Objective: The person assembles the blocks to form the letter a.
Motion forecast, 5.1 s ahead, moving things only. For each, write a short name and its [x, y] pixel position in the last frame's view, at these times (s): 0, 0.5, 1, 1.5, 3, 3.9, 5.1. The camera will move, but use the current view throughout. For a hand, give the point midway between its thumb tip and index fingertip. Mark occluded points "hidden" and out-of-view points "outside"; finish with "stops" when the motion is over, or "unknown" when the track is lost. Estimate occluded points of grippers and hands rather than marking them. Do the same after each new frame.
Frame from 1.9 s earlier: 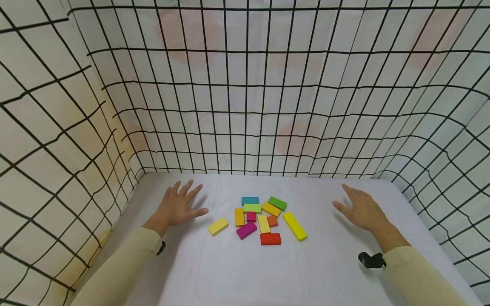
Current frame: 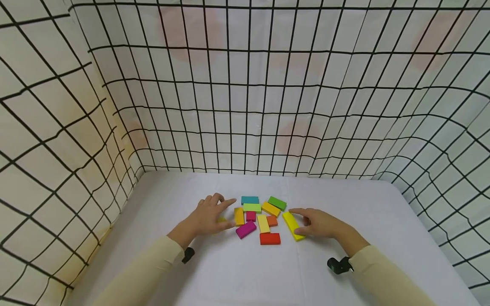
long bright yellow block: [292, 225] [287, 223] [284, 213] [282, 209] [281, 213] [281, 217] [282, 219]
small orange-red square block: [272, 221] [272, 221] [273, 221] [273, 224] [283, 231] [283, 236] [284, 238]
left hand: [240, 212] [263, 220] [275, 221] [274, 224] [283, 235] [284, 240] [267, 201]
right hand: [294, 222] [288, 219] [287, 209] [285, 204] [283, 211] [284, 215] [284, 216]

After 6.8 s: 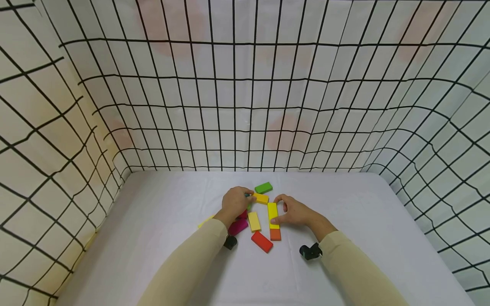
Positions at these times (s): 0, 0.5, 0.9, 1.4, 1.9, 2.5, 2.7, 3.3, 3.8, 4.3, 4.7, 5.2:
left hand: [258, 196] [246, 190] [242, 195] [239, 195] [238, 195] [239, 196] [239, 196] [239, 196] [239, 194] [240, 192] [253, 203] [264, 241]

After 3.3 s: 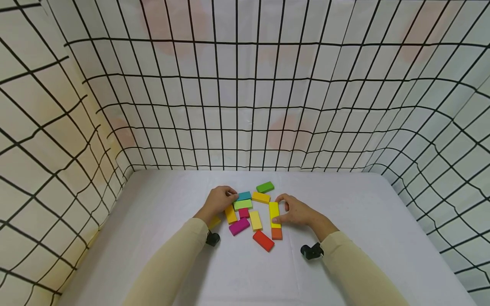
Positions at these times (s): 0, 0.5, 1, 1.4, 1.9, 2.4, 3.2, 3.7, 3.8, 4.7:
left hand: [241, 195] [241, 194] [241, 191] [255, 202] [266, 240] [262, 240] [262, 235] [263, 233] [263, 233] [260, 223]

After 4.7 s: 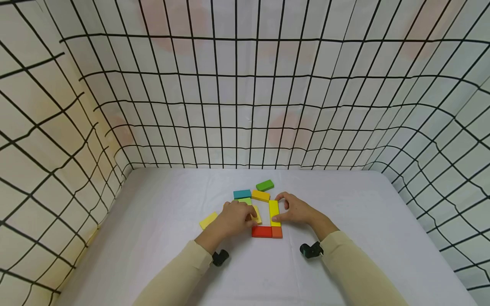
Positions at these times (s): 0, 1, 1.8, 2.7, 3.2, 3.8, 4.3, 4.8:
left hand: [260, 222] [242, 227] stops
right hand: [277, 210] [277, 210] [277, 210] [277, 210] [277, 210] [276, 207] [257, 214] [261, 214]

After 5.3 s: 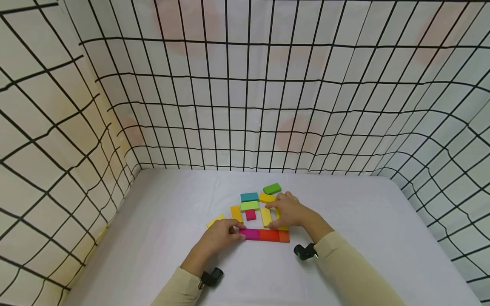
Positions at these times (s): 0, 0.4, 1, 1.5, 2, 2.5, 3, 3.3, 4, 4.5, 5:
pale yellow block: [266, 217] [266, 217] [266, 212] [272, 230] [284, 259] [287, 258] [285, 253] stops
right hand: [269, 217] [269, 217] [269, 213] [275, 232] [286, 260] [287, 259] [286, 257] [285, 256] [284, 233] stops

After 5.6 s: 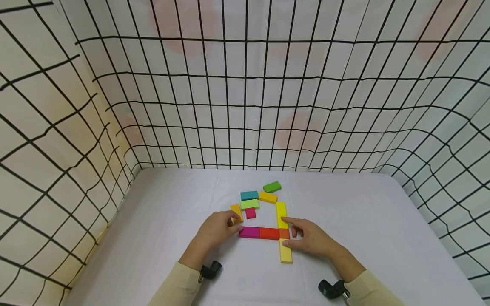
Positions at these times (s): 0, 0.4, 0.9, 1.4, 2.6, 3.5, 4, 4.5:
orange-yellow block: [237, 212] [237, 213] [236, 213] [234, 220] [233, 246] stops
left hand: [245, 224] [240, 212] [238, 213] [237, 221] [235, 246] [235, 246] [237, 241] [238, 244]

